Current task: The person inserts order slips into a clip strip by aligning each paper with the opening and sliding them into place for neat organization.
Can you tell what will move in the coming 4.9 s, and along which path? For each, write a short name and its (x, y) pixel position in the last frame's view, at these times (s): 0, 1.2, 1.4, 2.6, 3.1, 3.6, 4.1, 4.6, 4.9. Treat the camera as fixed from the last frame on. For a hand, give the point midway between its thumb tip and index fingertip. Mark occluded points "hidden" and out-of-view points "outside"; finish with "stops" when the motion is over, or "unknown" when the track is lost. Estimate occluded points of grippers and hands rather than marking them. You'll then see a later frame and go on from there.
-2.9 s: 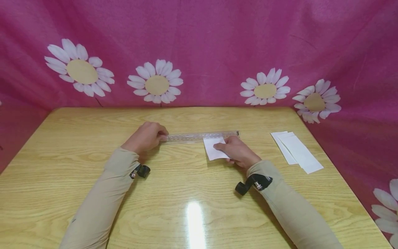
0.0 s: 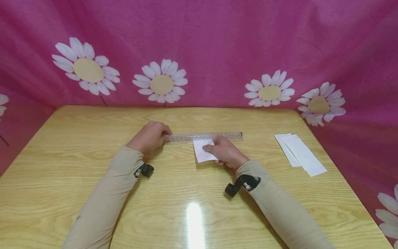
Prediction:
white paper order slip: (205, 151) (195, 151) (193, 152) (182, 153) (179, 152) (175, 152) (173, 152) stops
right hand: (207, 148) (198, 149) (196, 149) (187, 148) (182, 151) (178, 150) stops

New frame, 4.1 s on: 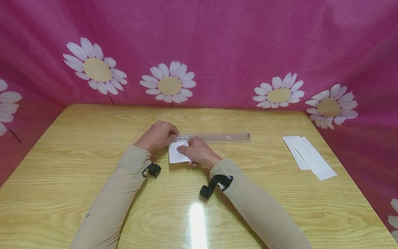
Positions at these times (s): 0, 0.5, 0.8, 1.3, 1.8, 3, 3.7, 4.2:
right hand: (183, 150) (183, 150) (184, 151) (192, 155) (207, 149) (256, 131) (281, 131) (291, 136)

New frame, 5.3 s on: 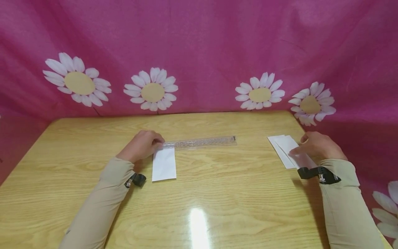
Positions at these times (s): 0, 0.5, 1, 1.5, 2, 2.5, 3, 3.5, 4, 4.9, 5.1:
white paper order slip: (297, 154) (297, 154) (298, 154) (300, 154) (301, 153) (302, 152) (301, 147) (298, 141) (295, 139) (286, 138) (284, 137)
right hand: (294, 148) (294, 151) (294, 154) (295, 152) (296, 150) (297, 148) (295, 139) (294, 134) (292, 131) (282, 129) (280, 129)

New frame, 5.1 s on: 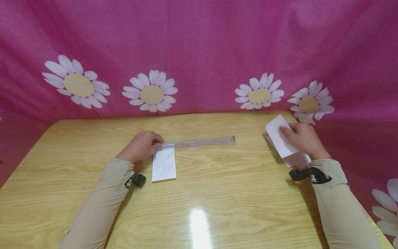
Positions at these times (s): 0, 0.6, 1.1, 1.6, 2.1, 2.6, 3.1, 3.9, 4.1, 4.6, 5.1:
white paper order slip: (283, 137) (277, 138) (273, 138) (269, 140) (267, 140) (266, 141) (263, 141) (258, 142) (255, 144) (252, 145) (251, 146)
right hand: (279, 129) (274, 129) (270, 130) (266, 130) (265, 130) (263, 131) (260, 131) (255, 134) (252, 136) (250, 137) (249, 138)

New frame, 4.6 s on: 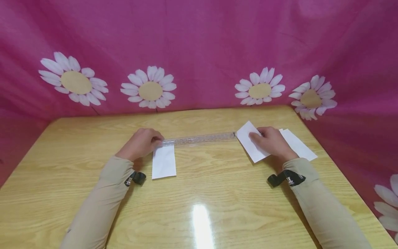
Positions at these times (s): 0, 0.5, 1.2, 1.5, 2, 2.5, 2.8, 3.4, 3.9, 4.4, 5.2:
white paper order slip: (252, 142) (252, 143) (250, 144) (250, 144) (250, 145) (248, 148) (247, 147) (246, 148) (245, 149) (244, 149) (240, 150)
right hand: (250, 133) (250, 135) (250, 136) (251, 139) (251, 142) (249, 143) (248, 143) (247, 142) (247, 145) (246, 145) (242, 147)

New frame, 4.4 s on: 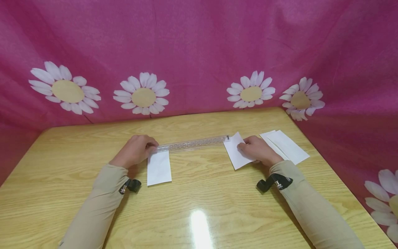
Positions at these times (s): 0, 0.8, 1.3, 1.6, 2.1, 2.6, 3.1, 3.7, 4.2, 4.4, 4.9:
white paper order slip: (238, 151) (234, 152) (232, 153) (231, 153) (230, 154) (228, 153) (227, 153) (223, 152) (222, 153) stops
right hand: (240, 147) (237, 149) (235, 150) (234, 150) (233, 150) (231, 150) (231, 150) (227, 151) stops

